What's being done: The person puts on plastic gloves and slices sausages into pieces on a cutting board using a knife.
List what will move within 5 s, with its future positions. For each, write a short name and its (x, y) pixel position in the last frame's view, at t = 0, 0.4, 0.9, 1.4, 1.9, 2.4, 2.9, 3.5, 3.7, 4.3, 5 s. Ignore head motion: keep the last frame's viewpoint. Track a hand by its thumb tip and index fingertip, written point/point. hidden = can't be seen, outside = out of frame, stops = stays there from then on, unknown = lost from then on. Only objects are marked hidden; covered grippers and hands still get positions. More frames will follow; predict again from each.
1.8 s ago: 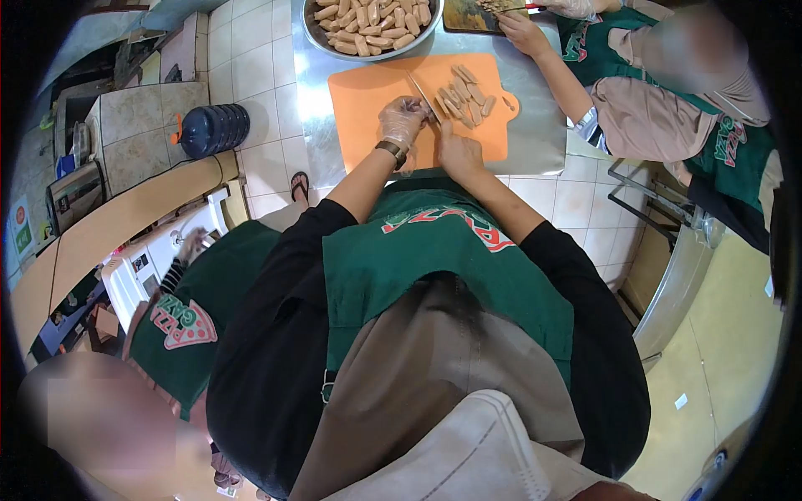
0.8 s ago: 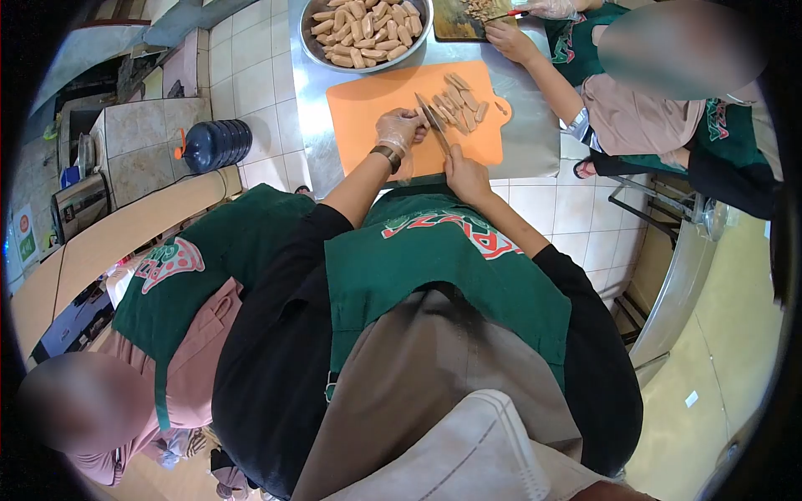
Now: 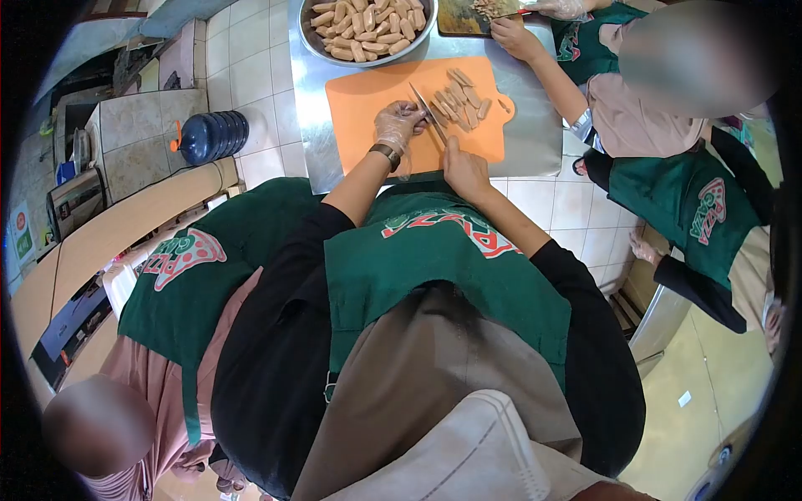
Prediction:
small pale sausage: hidden hidden hidden hidden (414, 54) (425, 116) (425, 113) (423, 111) (417, 112) (424, 116) (427, 121)
left hand: (424, 111)/(417, 109) (425, 111)/(420, 106) (423, 110)/(419, 107) (377, 40)/(380, 39) (419, 66)/(417, 55) (426, 114)/(418, 108) (426, 111)/(420, 109) (423, 110)/(416, 106) (421, 115)/(413, 107) (424, 114)/(416, 117) (427, 115)/(419, 114)
right hand: (445, 152)/(454, 150) (439, 141)/(446, 137) (459, 163)/(465, 160) (450, 157)/(456, 151) (460, 151)/(467, 148) (456, 154)/(462, 151) (454, 155)/(461, 150) (446, 145)/(448, 135) (457, 165)/(462, 159) (454, 154)/(460, 153) (451, 156)/(458, 154)

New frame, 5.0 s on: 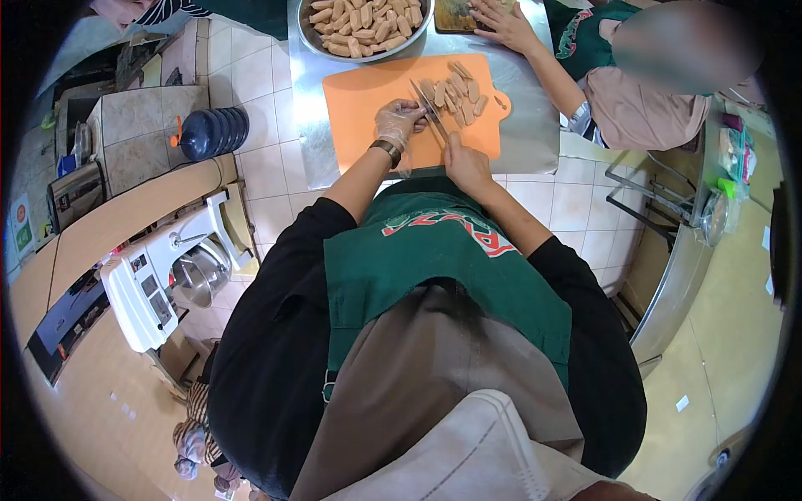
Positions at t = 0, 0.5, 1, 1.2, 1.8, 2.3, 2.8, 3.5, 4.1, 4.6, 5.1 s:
kitchen knife: (435, 118) (427, 106) (447, 133) (447, 123) (438, 117) (436, 117) (432, 114) (424, 108) (444, 124) (434, 119) (430, 119)
left hand: (424, 107)/(417, 106) (425, 106)/(417, 104) (424, 106)/(418, 104) (403, 90)/(394, 83) (348, 32)/(337, 30) (419, 106)/(412, 102) (421, 105)/(413, 102) (419, 106)/(412, 101) (423, 116)/(418, 112) (423, 111)/(416, 111) (421, 110)/(414, 109)
right hand: (448, 148)/(455, 146) (438, 137)/(446, 133) (462, 165)/(468, 161) (461, 151)/(468, 147) (455, 144)/(462, 140) (453, 144)/(460, 142) (446, 144)/(454, 143) (440, 138)/(446, 132) (460, 150)/(467, 148) (445, 147)/(453, 144) (443, 150)/(451, 146)

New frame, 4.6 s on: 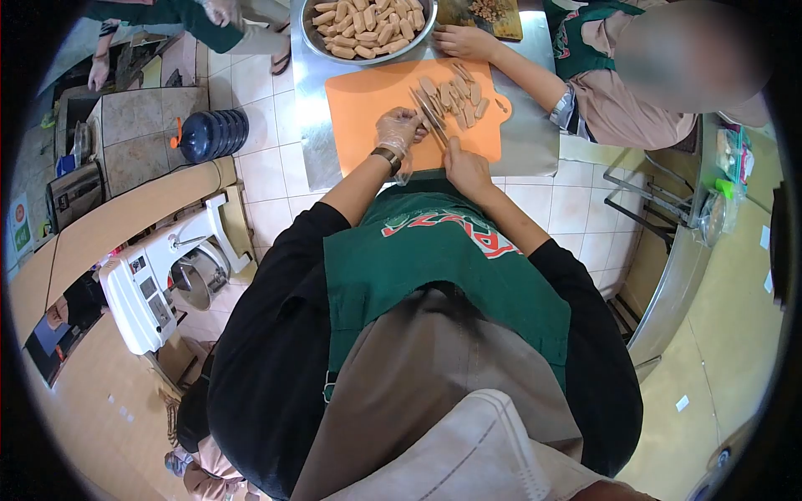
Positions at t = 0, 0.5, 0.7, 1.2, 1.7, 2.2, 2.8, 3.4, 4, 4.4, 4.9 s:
kitchen knife: (436, 124) (432, 124) (425, 113) (444, 139) (424, 135) (438, 124) (432, 121) (425, 112) (435, 126) (427, 115) (424, 118)
small pale sausage: hidden hidden hidden hidden hidden (414, 73) (420, 116) stops
left hand: (425, 116)/(418, 116) (423, 115)/(416, 114) (423, 117)/(415, 115) (421, 116)/(415, 114) (395, 26)/(392, 22) (419, 77)/(414, 67) (423, 113)/(413, 110) (422, 113)/(416, 109) (416, 129)/(418, 122) (420, 112)/(414, 112) (416, 112)/(408, 110)
right hand: (446, 152)/(454, 149) (445, 154)/(452, 150) (437, 142)/(444, 138) (463, 164)/(467, 161) (444, 161)/(450, 157) (450, 151)/(456, 148) (446, 153)/(452, 149) (435, 144)/(443, 140) (447, 152)/(455, 150) (438, 142)/(447, 137) (434, 148)/(443, 145)

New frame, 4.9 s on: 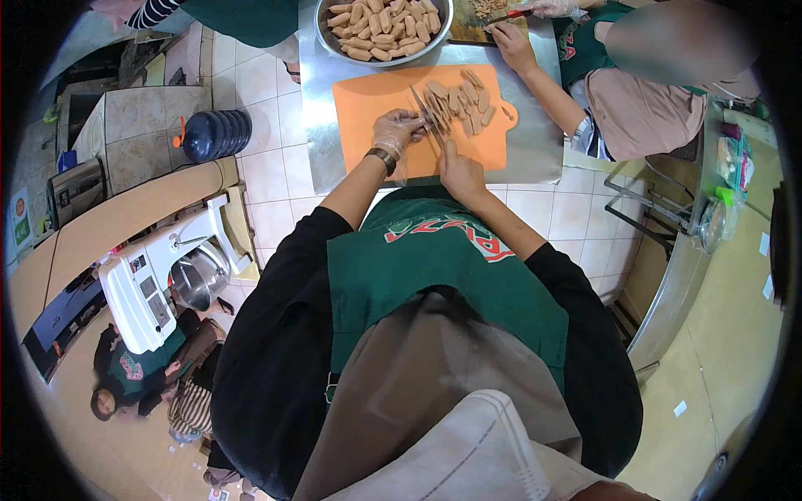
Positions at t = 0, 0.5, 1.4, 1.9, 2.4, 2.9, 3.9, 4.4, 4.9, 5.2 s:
kitchen knife: (432, 124) (426, 116) (425, 142) (432, 129) (434, 130) (432, 129) (424, 128) (423, 126) (414, 128) (405, 121)
small pale sausage: hidden hidden hidden hidden (412, 111) (410, 116) (408, 118) (404, 122) stops
left hand: (424, 118)/(416, 116) (423, 118)/(417, 116) (415, 44)/(410, 38) (421, 47)/(420, 42) (418, 112)/(414, 108) (411, 115)/(404, 111) (404, 116)/(401, 108) (404, 119)/(399, 113) stops
right hand: (442, 155)/(450, 152) (436, 148)/(443, 143) (444, 171)/(450, 165) (446, 155)/(454, 151) (446, 156)/(454, 152) (444, 156)/(453, 153) (439, 155)/(447, 152) (436, 152)/(444, 149) (429, 158)/(436, 153) (419, 150)/(426, 144)

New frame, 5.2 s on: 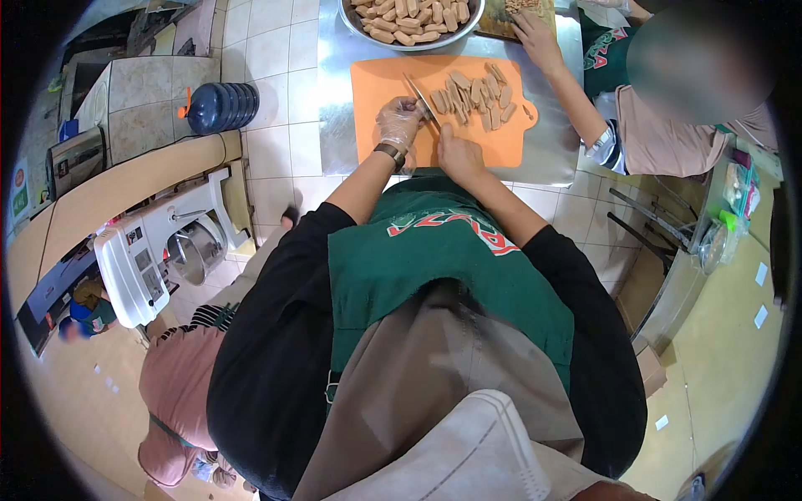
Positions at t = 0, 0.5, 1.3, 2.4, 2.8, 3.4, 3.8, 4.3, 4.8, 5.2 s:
kitchen knife: (429, 110) (446, 136) (437, 123) (435, 123) (425, 114) (444, 119) (515, 102) (450, 109) (467, 107) (482, 118)
pile of sausage slices: (475, 98) (475, 98) (475, 98) (475, 98) (475, 98) (475, 98) (475, 98) (426, 107) (415, 109) (410, 101)
left hand: (423, 108)/(418, 104) (418, 113)/(417, 104) (425, 116)/(419, 112) (425, 115)/(419, 113) (423, 117)/(419, 114) (423, 116)/(418, 110) (405, 122)/(398, 111) (414, 131)/(408, 111) (389, 121)/(383, 99) (440, 145)/(442, 139)
right hand: (440, 141)/(447, 136) (456, 163)/(464, 158) (450, 154)/(459, 151) (449, 155)/(457, 151) (437, 144)/(444, 138) (459, 150)/(465, 146) (514, 133)/(523, 131) (459, 138)/(466, 134) (473, 139)/(480, 136) (487, 148)/(495, 147)

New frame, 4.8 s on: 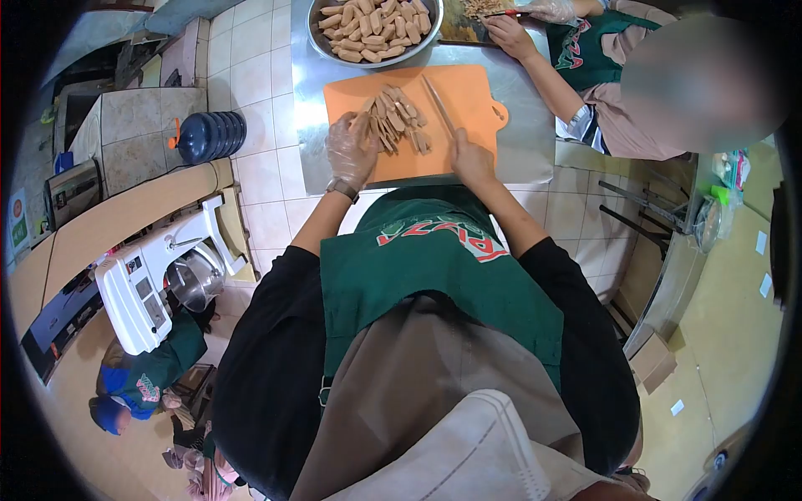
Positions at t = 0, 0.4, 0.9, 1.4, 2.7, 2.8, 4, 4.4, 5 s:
kitchen knife: (445, 114) (460, 123) (476, 119) (471, 111) (471, 103) (464, 101) (464, 103) (468, 112) (473, 112)
left hand: (369, 135)/(362, 113) (421, 153)/(423, 147) (461, 108)/(464, 97) (457, 102)/(454, 96) (456, 97)/(453, 94) (456, 98)/(453, 93) (456, 97)/(453, 93) (455, 96)/(453, 92) (456, 145)/(456, 142)
right hand: (454, 144)/(460, 141) (469, 152)/(476, 150) (481, 148)/(488, 147) (479, 141)/(485, 140) (476, 134)/(484, 132) (475, 134)/(482, 132) (469, 133)/(478, 132) (475, 142)/(483, 139) (482, 143)/(488, 142)

